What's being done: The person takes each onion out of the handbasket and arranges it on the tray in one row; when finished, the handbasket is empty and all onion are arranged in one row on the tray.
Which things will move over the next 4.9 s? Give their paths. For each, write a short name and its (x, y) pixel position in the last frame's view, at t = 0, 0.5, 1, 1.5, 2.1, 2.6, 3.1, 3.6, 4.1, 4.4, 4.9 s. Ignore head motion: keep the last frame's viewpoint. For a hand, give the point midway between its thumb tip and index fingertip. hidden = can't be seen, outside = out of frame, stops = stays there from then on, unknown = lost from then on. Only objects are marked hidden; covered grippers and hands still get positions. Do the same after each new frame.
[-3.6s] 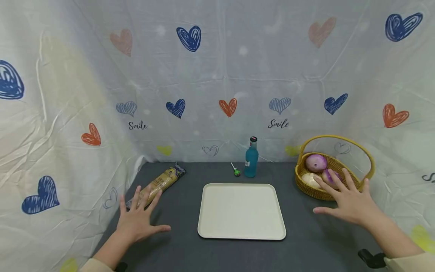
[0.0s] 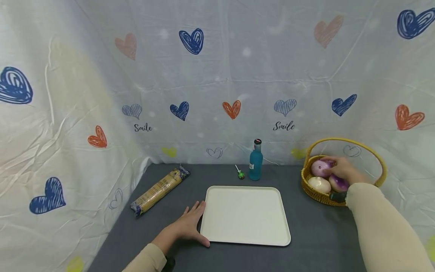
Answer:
light purple onion: (322, 168) (319, 170) (321, 167) (327, 163) (324, 167) (321, 171) (318, 174) (314, 178) (306, 180) (299, 181) (287, 184)
right hand: (321, 166) (317, 167) (318, 164) (324, 159) (322, 162) (319, 168) (317, 170) (313, 174) (306, 177) (298, 177) (286, 181)

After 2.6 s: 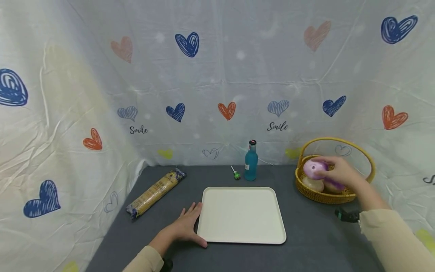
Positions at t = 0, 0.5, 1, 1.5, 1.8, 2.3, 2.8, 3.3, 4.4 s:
light purple onion: (315, 169) (312, 172) (308, 175) (301, 177) (294, 179) (283, 182) (270, 185) (261, 189) (239, 195)
right hand: (313, 167) (311, 169) (307, 172) (300, 176) (292, 177) (281, 180) (268, 184) (259, 187) (235, 193)

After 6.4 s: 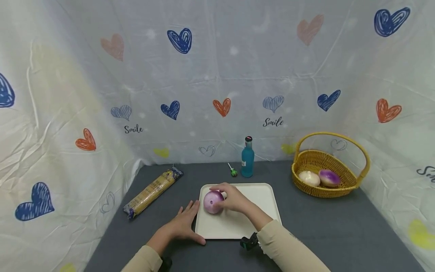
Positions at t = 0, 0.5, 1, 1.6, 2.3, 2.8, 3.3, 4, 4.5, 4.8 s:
right hand: (210, 198) (217, 188) (234, 177) (256, 172) (279, 167) (297, 160) (313, 159) (319, 169) (321, 176) (322, 177)

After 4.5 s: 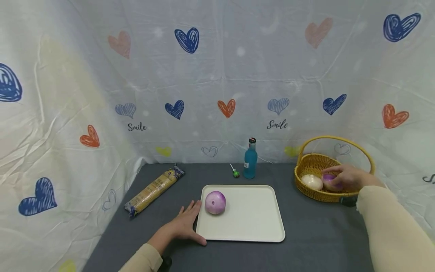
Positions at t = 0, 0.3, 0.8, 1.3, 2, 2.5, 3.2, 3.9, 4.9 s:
dark purple and white onion: (332, 182) (332, 181) (330, 172) (320, 167) (310, 171) (295, 175) (276, 183) (262, 190) (244, 198)
right hand: (325, 180) (325, 181) (323, 171) (314, 166) (306, 170) (291, 175) (272, 185) (259, 192) (239, 198)

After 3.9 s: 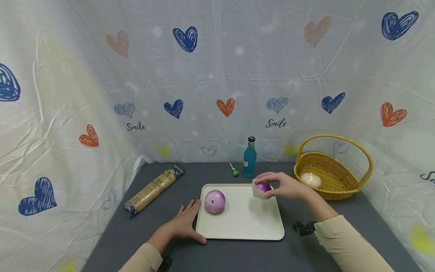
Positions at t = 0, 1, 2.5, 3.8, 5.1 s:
dark purple and white onion: (262, 189) (243, 197) (239, 202) stops
right hand: (258, 190) (238, 196) (232, 202) (257, 180) (301, 162)

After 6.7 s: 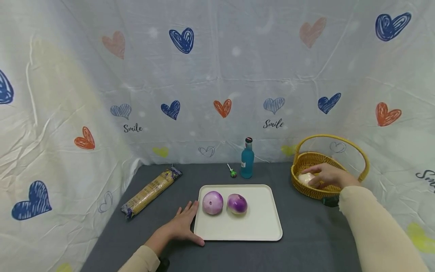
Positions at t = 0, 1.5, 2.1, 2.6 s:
white onion: (309, 180) (296, 178) (282, 183) (266, 191)
right hand: (304, 179) (294, 178) (279, 183) (264, 191)

